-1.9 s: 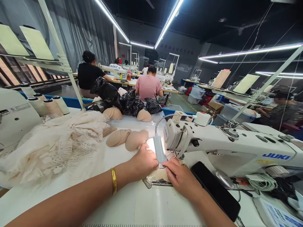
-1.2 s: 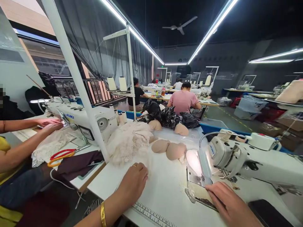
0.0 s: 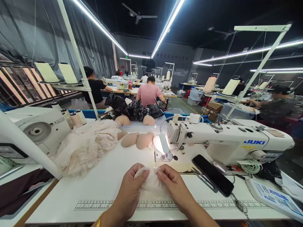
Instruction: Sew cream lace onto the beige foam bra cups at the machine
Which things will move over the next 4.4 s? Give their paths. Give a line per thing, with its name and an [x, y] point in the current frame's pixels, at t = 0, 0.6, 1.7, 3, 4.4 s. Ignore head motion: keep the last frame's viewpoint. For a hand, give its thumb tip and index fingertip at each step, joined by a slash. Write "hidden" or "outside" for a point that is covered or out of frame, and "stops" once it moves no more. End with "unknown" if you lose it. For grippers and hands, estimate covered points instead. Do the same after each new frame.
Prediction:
cream lace piece: [151, 182] [148, 186] [153, 181] [162, 163] [165, 163]
beige foam bra cup: hidden [130, 140] [149, 174] [159, 163] [163, 162]
left hand: [157, 170]/[149, 179] [136, 144]/[138, 138] [154, 166]/[151, 166] [164, 165]/[163, 170] [170, 161]/[173, 163]
right hand: [165, 171]/[166, 179] [165, 167]/[166, 176] [170, 161]/[165, 169] [179, 165]/[173, 168] [180, 163]/[173, 164]

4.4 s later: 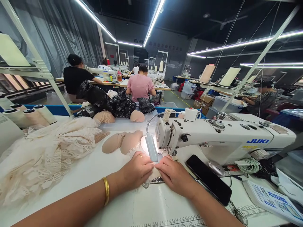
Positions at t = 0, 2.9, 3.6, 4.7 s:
cream lace piece: [151, 172] [139, 223] [152, 209] [158, 216]
beige foam bra cup: [149, 170] [140, 226] [156, 211] [160, 218]
right hand: [169, 170]/[162, 171] outside/[168, 195] [174, 210]/[181, 182] [178, 211]/[179, 182]

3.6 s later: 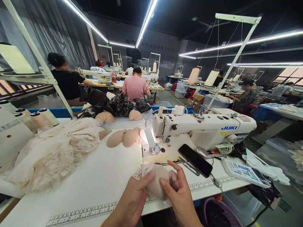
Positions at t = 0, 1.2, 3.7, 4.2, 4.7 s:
cream lace piece: [154, 180] [158, 184] [157, 162] [155, 160] [156, 158]
beige foam bra cup: [157, 182] [160, 185] [151, 153] stops
left hand: [160, 168]/[163, 162] [162, 167]/[167, 165] [152, 161]/[153, 164] [152, 160]/[152, 165] [157, 158]/[155, 162]
right hand: [170, 178]/[175, 163] [172, 178]/[174, 163] [172, 156]/[164, 155] [169, 162]/[163, 167] [171, 158]/[166, 163]

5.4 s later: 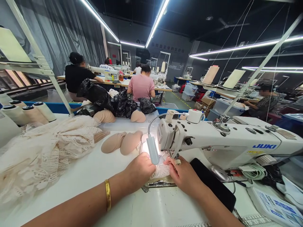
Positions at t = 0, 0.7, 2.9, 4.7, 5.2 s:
cream lace piece: [160, 170] [155, 170] [158, 170] [144, 162] [142, 153]
beige foam bra cup: [152, 163] [150, 165] [151, 165] [143, 164] [143, 157]
left hand: [159, 170]/[158, 175] [152, 187]/[153, 180] [153, 175]/[157, 179] [138, 169]/[146, 168] unknown
right hand: [180, 166]/[173, 166] [175, 172]/[165, 169] [177, 169]/[171, 172] [172, 170]/[166, 170] [172, 170]/[165, 169]

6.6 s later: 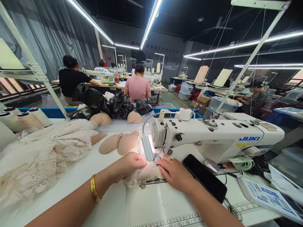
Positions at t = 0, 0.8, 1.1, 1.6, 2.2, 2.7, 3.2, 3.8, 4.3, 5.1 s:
cream lace piece: [139, 172] [146, 161] [145, 161] [146, 160] [129, 191] outside outside outside stops
beige foam bra cup: [142, 170] [145, 166] [144, 166] [145, 165] [134, 183] [126, 218] [127, 224] [126, 226] outside outside
metal thread snips: hidden hidden hidden hidden [175, 177] [153, 188] [149, 193] [147, 194] [147, 195] [149, 193]
left hand: [153, 168]/[143, 166] [150, 173]/[150, 179] [152, 174]/[152, 178] [149, 174]/[153, 177] [153, 179]/[146, 183] [154, 190]/[148, 198] [154, 200]/[150, 207] [154, 202]/[149, 212] [153, 204]/[146, 211] [152, 202]/[144, 210]
right hand: [169, 167]/[164, 169] [169, 167]/[164, 168] [169, 167]/[163, 168] [169, 167]/[163, 168] [195, 181]/[189, 178] [155, 195]/[159, 194] [152, 199]/[155, 198] [151, 201]/[155, 199] [152, 202]/[157, 201] [154, 196]/[160, 198]

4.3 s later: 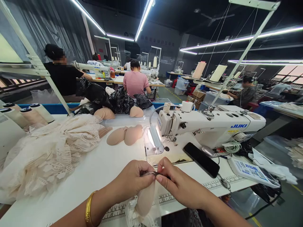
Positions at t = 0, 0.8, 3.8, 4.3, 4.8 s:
metal thread snips: [157, 174] [159, 173] [181, 158] stops
cream lace piece: hidden hidden [55, 148] [36, 146] [4, 138]
left hand: [165, 178]/[159, 184] [164, 178]/[157, 184] [70, 134]/[72, 132] [64, 127]/[58, 129] [19, 71]/[22, 83]

